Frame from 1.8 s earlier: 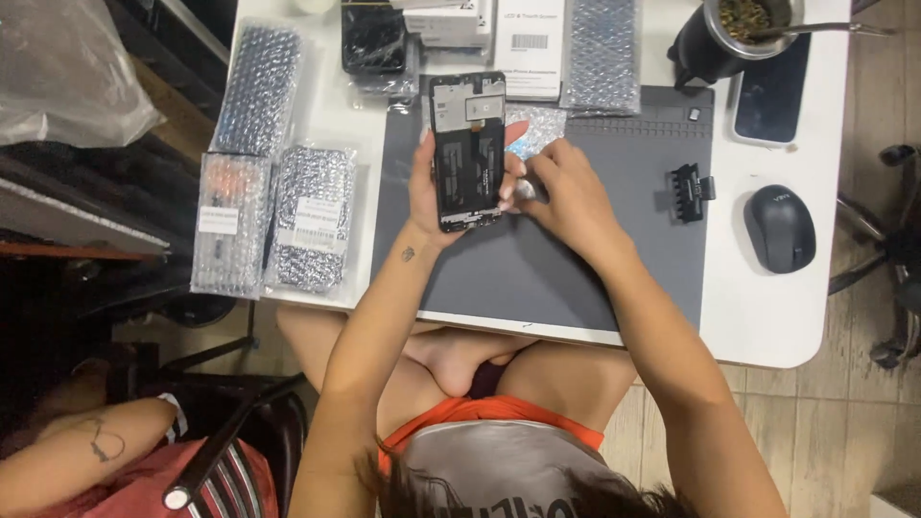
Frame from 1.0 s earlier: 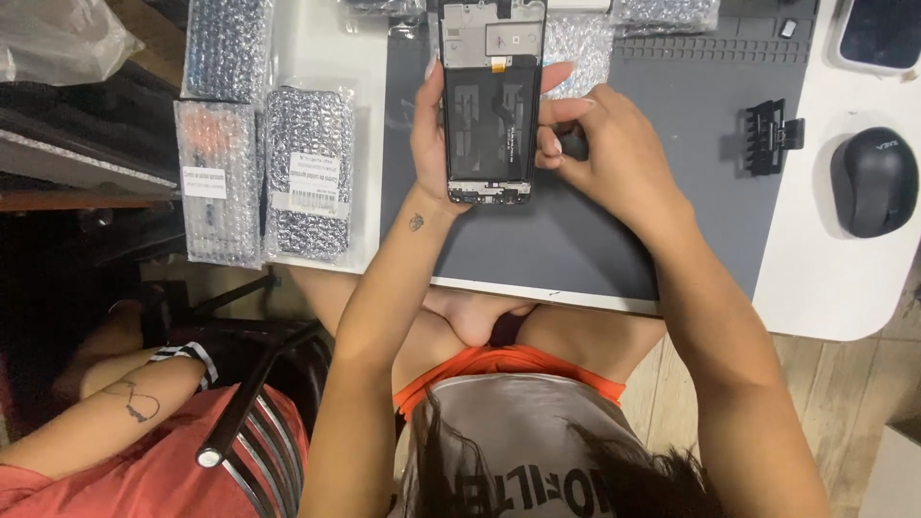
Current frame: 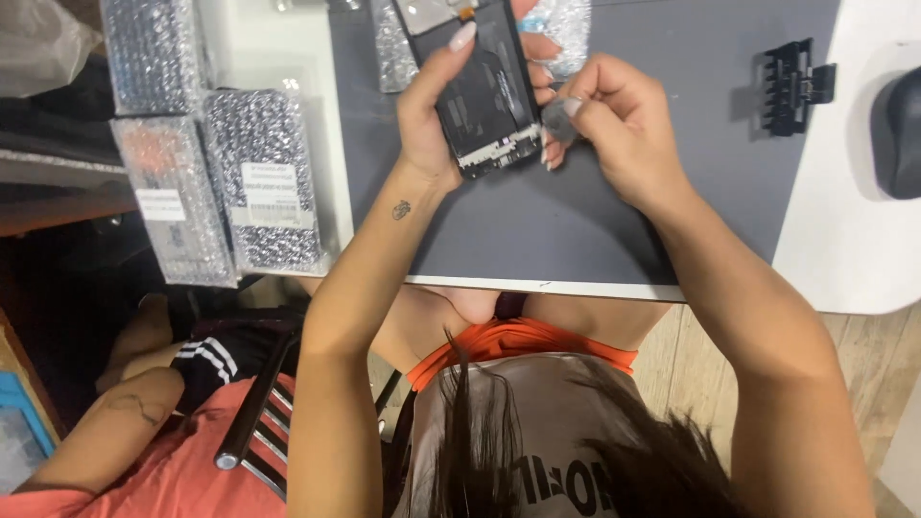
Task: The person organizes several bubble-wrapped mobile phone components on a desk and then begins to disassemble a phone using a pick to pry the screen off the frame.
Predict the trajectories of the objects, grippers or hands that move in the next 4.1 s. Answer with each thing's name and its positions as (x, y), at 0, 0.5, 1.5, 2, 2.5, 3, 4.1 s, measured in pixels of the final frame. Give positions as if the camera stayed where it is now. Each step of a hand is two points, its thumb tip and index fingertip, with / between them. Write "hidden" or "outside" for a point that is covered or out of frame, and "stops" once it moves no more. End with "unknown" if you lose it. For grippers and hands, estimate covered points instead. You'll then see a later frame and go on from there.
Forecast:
black phone screen assembly: (475, 75) (426, 45) (444, 59) (445, 57) (448, 60) (439, 52) (436, 50)
small metal prying pick: (558, 121) (518, 126) (518, 131) (519, 130) (519, 133) (524, 121) (517, 130)
left hand: (465, 39)/(527, 9) (406, 2)/(462, 14) (457, 37)/(479, 20) (459, 36)/(474, 41) (448, 29)/(481, 31) (423, 14)/(461, 32) (435, 22)/(465, 31)
right hand: (565, 99)/(575, 118) (516, 137)/(529, 148) (522, 135)/(549, 160) (525, 131)/(549, 158) (519, 123)/(538, 160) (520, 125)/(533, 123) (519, 134)/(535, 153)

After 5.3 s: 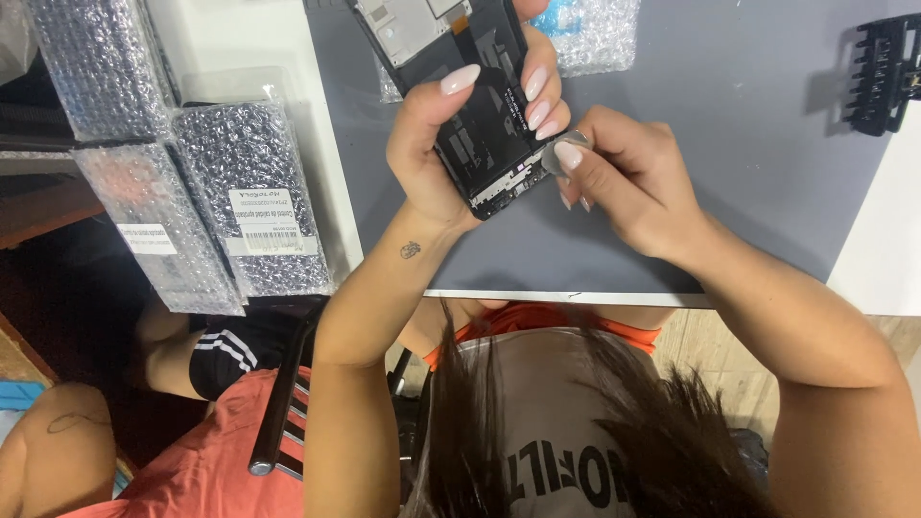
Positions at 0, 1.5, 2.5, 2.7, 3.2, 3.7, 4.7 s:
black phone screen assembly: (469, 95) (476, 87) (513, 95) (559, 71) (597, 126) (606, 167) (522, 102)
small metal prying pick: (561, 152) (541, 172) (596, 133) (620, 128) (694, 95) (734, 113) (592, 180)
left hand: (470, 79)/(541, 17) (503, 92)/(551, 24) (547, 126)/(603, 28) (590, 144)/(617, 46) (605, 179)/(614, 68) (606, 173)/(629, 80) (477, 102)/(619, 49)
right hand: (566, 146)/(575, 184) (544, 175)/(576, 198) (596, 134)/(608, 172) (625, 124)/(632, 163) (701, 103)/(682, 131) (737, 130)/(711, 165) (607, 180)/(594, 201)

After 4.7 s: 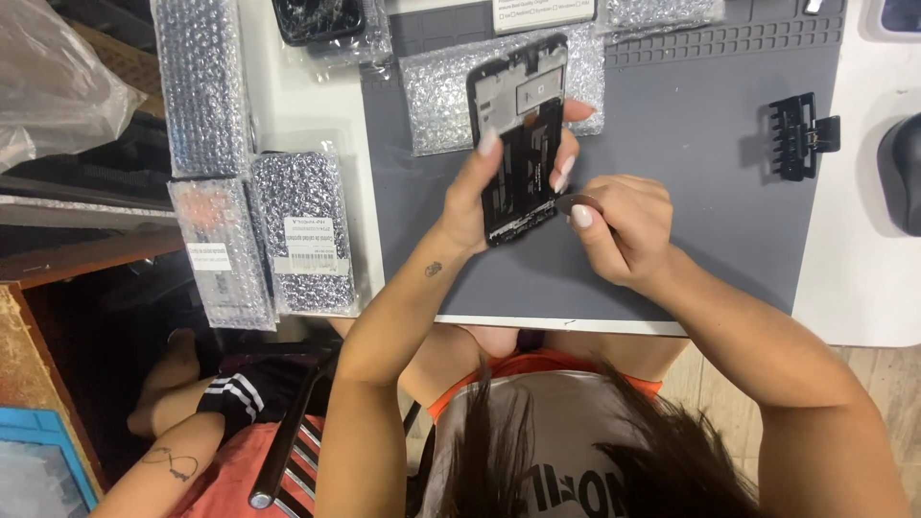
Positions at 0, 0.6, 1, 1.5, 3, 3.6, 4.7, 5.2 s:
black phone screen assembly: (520, 141) (480, 131) (476, 132) (476, 139) (565, 156) (721, 38) (709, 52) (712, 69)
small metal prying pick: (576, 204) (574, 169) (557, 177) (549, 181) (571, 230) stops
bubble wrap sleeve with stickers: (458, 98) (458, 98) (458, 98) (458, 98) (458, 98) (499, 114) (470, 101) (465, 105)
left hand: (488, 137)/(587, 109) (418, 97)/(552, 80) (414, 99)/(545, 78) (425, 117)/(540, 102) (597, 194)/(554, 107) (559, 151)/(524, 88) (509, 112)/(504, 122) (494, 116)/(493, 128)
right hand: (585, 199)/(578, 222) (573, 170)/(601, 210) (557, 181)/(594, 213) (548, 184)/(560, 193) (566, 168)/(587, 190) (779, 54)/(813, 48) (766, 53)/(780, 69) (777, 59)/(752, 78)

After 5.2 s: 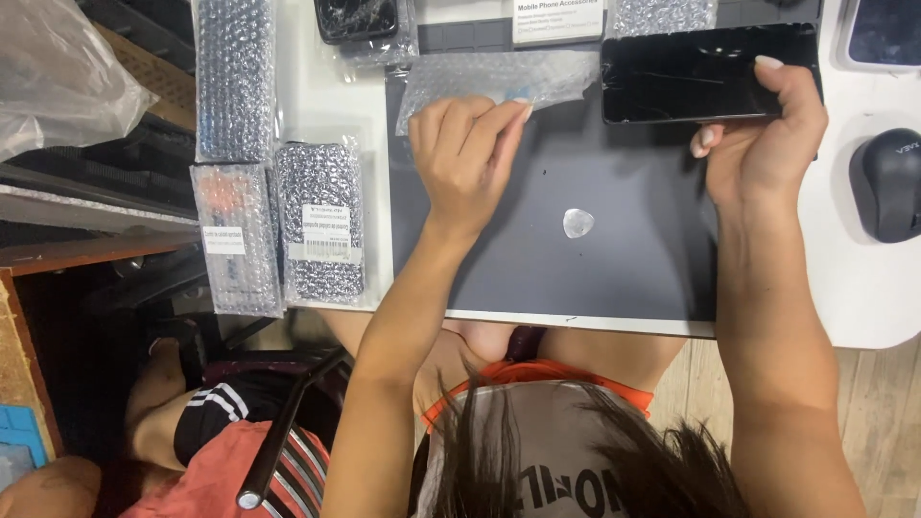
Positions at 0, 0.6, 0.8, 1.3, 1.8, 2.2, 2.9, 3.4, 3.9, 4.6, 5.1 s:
black phone screen assembly: (708, 75) (712, 75) (704, 73) (700, 72) (671, 83) (663, 86) (644, 90) (628, 106) (623, 104) (673, 148) (666, 152)
bubble wrap sleeve with stickers: (498, 86) (531, 98) (527, 101) (537, 91) (524, 111) (526, 105) (495, 120) (498, 135) (498, 237) (620, 317) (656, 307)
left hand: (519, 103)/(518, 113) (540, 124)/(545, 138) (537, 121)/(546, 140) (541, 120)/(541, 126) (534, 119)/(536, 129) (534, 120)/(538, 131) (567, 149)/(551, 91) (521, 116)/(548, 110) (545, 162)/(538, 152) (550, 219)/(541, 198) (574, 185)/(559, 184)
right hand: (763, 67)/(742, 84) (758, 64)/(734, 83) (743, 66)/(720, 87) (739, 65)/(717, 90) (707, 79)/(722, 95) (694, 84)/(712, 98) (685, 89)/(705, 95) (665, 102)/(655, 124) (623, 134)/(675, 101) (697, 141)/(772, 51) (679, 149)/(747, 63)

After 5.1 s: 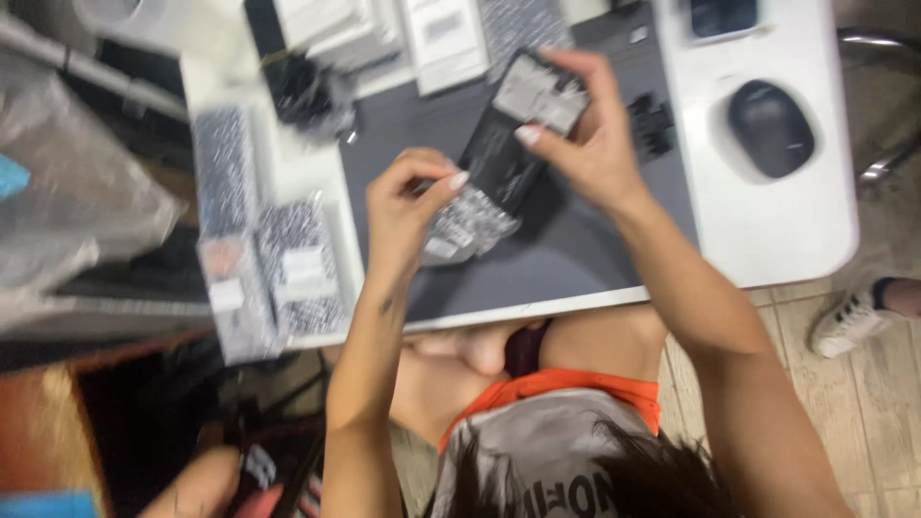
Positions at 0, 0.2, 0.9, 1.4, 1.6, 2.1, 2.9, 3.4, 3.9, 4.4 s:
black phone screen assembly: (518, 137) (537, 117) (521, 124) (507, 148) (497, 162) (507, 175) (516, 158) (507, 135) (472, 170) (473, 159)
bubble wrap sleeve with stickers: (463, 226) (474, 200) (466, 172) (476, 173) (470, 187) (483, 211) (474, 187) (492, 142) (461, 174) (464, 165)
left hand: (463, 178)/(449, 179) (492, 164)/(469, 134) (529, 171)/(492, 102) (529, 169)/(490, 107) (528, 173)/(489, 115) (530, 190)/(493, 136) (546, 183)/(518, 121) (498, 218)/(465, 209) (485, 198)/(485, 196) (477, 229)/(474, 228)
right hand: (524, 131)/(551, 60) (542, 103)/(589, 35) (524, 124)/(555, 61) (539, 127)/(524, 105) (523, 140)/(506, 121) (532, 137)/(517, 111) (522, 127)/(537, 105) (552, 97)/(571, 82) (521, 134)/(526, 87) (521, 131)/(521, 96)

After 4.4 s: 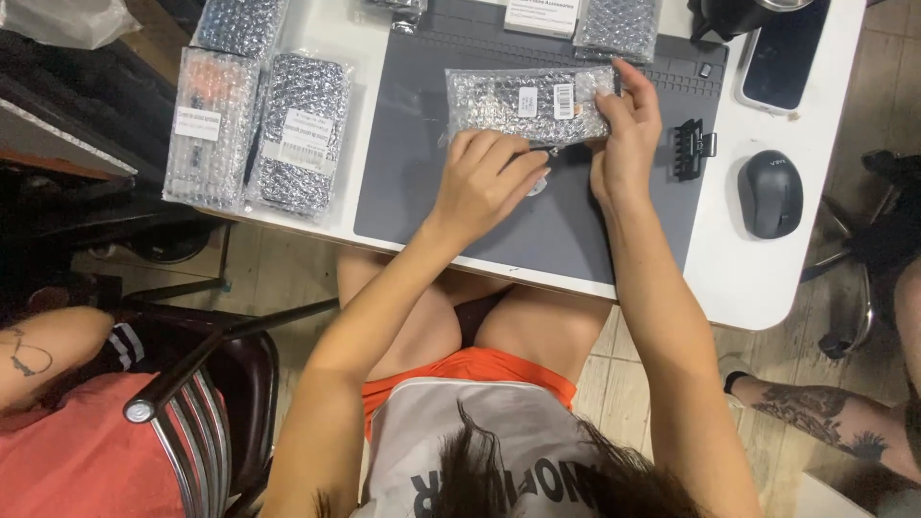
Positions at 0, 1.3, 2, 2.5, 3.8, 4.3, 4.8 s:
black phone screen assembly: (540, 105) (533, 127) (579, 95) (574, 65) (533, 105) (488, 125) outside
bubble wrap sleeve with stickers: (528, 107) (519, 132) (571, 100) (572, 68) (533, 105) (483, 127) outside
left hand: (543, 160)/(540, 159) (393, 147)/(389, 136) (543, 152)/(563, 99) (557, 127)/(541, 40) (568, 153)/(509, 38) (498, 162)/(465, 84) outside
right hand: (598, 98)/(614, 65) (600, 94)/(617, 61) (653, 63)/(672, 25) (618, 51)/(650, 35) (565, 71)/(569, 90) (548, 100)/(558, 127) (607, 48)/(603, 62)

